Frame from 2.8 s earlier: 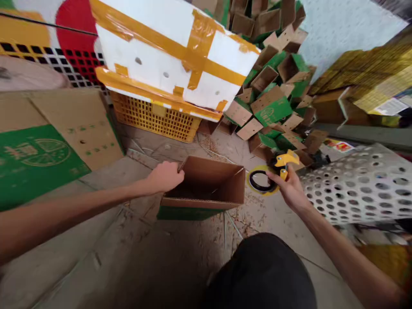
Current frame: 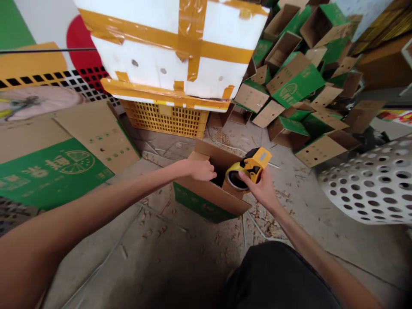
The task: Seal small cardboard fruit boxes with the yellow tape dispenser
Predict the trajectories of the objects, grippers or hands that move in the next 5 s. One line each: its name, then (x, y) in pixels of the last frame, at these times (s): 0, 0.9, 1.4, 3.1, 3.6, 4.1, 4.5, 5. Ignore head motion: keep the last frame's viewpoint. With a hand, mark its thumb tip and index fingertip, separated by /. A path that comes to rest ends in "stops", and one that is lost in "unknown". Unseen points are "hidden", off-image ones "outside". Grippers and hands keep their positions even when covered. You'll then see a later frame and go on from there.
small green and brown cardboard box: hidden (208, 187) (206, 190) hidden (209, 207) stops
yellow tape dispenser: (248, 170) (260, 147) (244, 171) (261, 196) (240, 182) (214, 178) (208, 176) (205, 175)
right hand: (237, 172)/(247, 163) (252, 143)/(261, 144) (240, 166)/(249, 163) (269, 181)/(263, 188) (246, 166)/(245, 172) (208, 179)/(223, 178) (200, 179)/(218, 178) (198, 177)/(215, 176)

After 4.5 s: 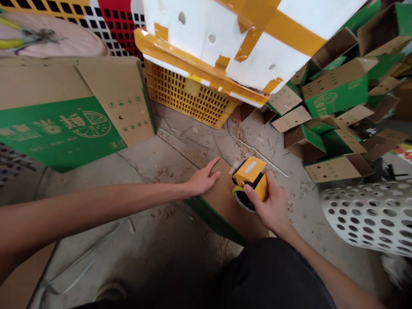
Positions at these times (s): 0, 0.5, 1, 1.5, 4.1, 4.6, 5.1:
small green and brown cardboard box: (224, 204) (224, 204) (224, 211) (224, 211) (224, 208) (227, 209) (231, 211)
yellow tape dispenser: (249, 182) (246, 180) (246, 182) (247, 181) (250, 194) stops
left hand: (219, 172)/(218, 158) (219, 170)/(218, 158) (236, 161)/(236, 173) (235, 161)/(229, 172) (215, 169)/(213, 186) unknown
right hand: (242, 184)/(258, 185) (240, 181)/(254, 182) (240, 182)/(256, 184) (239, 182)/(254, 182) (242, 200)/(260, 200) stops

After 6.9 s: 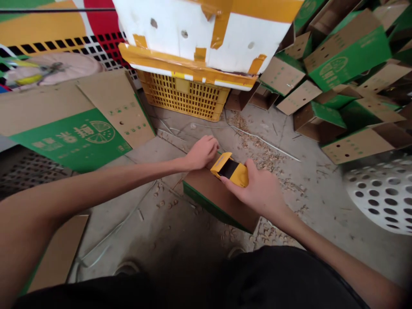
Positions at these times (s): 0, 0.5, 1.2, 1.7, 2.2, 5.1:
yellow tape dispenser: (230, 171) (226, 173) (287, 218) (348, 257) (304, 249) (242, 122)
left hand: (217, 146)/(218, 151) (223, 149)/(216, 155) (222, 150)/(215, 156) (219, 153)/(211, 158) unknown
right hand: (222, 176)/(244, 173) (220, 183)/(234, 172) (281, 227)/(287, 214) (339, 264)/(343, 247) (300, 258)/(304, 245) (247, 90)/(257, 107)

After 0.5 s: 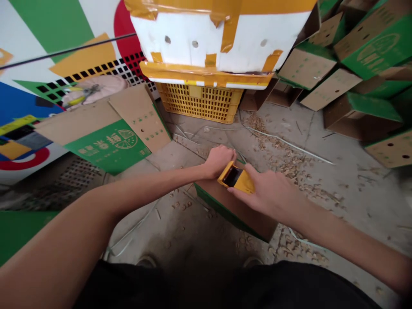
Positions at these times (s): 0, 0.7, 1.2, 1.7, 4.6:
small green and brown cardboard box: (235, 202) (236, 194) (228, 193) hidden (231, 198)
yellow tape dispenser: (236, 178) (311, 231) (402, 291) (337, 271) (251, 125)
right hand: (230, 187)/(245, 176) (302, 241)/(311, 227) (388, 299)/(394, 277) (332, 282)/(338, 267) (252, 92)/(267, 108)

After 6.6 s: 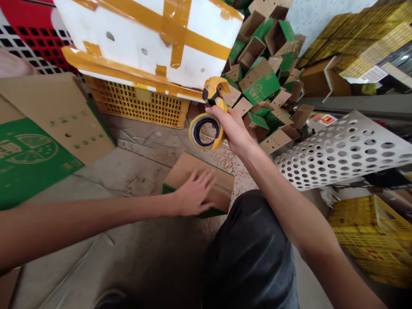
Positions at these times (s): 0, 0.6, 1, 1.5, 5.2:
small green and brown cardboard box: (198, 185) (179, 175) (174, 162) stops
yellow tape dispenser: (210, 116) (213, 111) (210, 105) (209, 106) hidden
left hand: (214, 202)/(217, 179) (187, 174)/(193, 162) (168, 142)/(167, 124) (163, 138)/(166, 120) (183, 148)/(180, 133)
right hand: (206, 106)/(209, 110) (210, 103)/(211, 108) (205, 96)/(207, 100) (206, 95)/(208, 100) unknown

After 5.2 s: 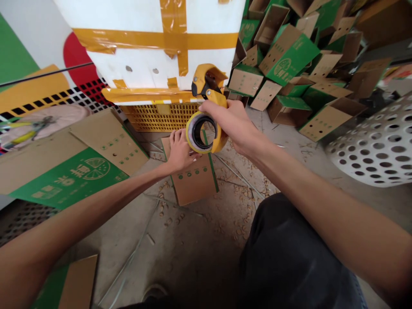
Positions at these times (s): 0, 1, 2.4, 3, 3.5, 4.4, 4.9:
small green and brown cardboard box: (191, 170) (188, 166) (200, 214) (201, 241) (201, 244) (210, 208) (214, 195)
yellow tape dispenser: hidden (208, 114) (214, 110) (210, 112) (210, 114) (210, 114) (223, 119)
left hand: (200, 154)/(195, 139) (188, 151)/(193, 132) (193, 191)/(203, 170) (201, 257)/(212, 205) (229, 250)/(222, 207) unknown

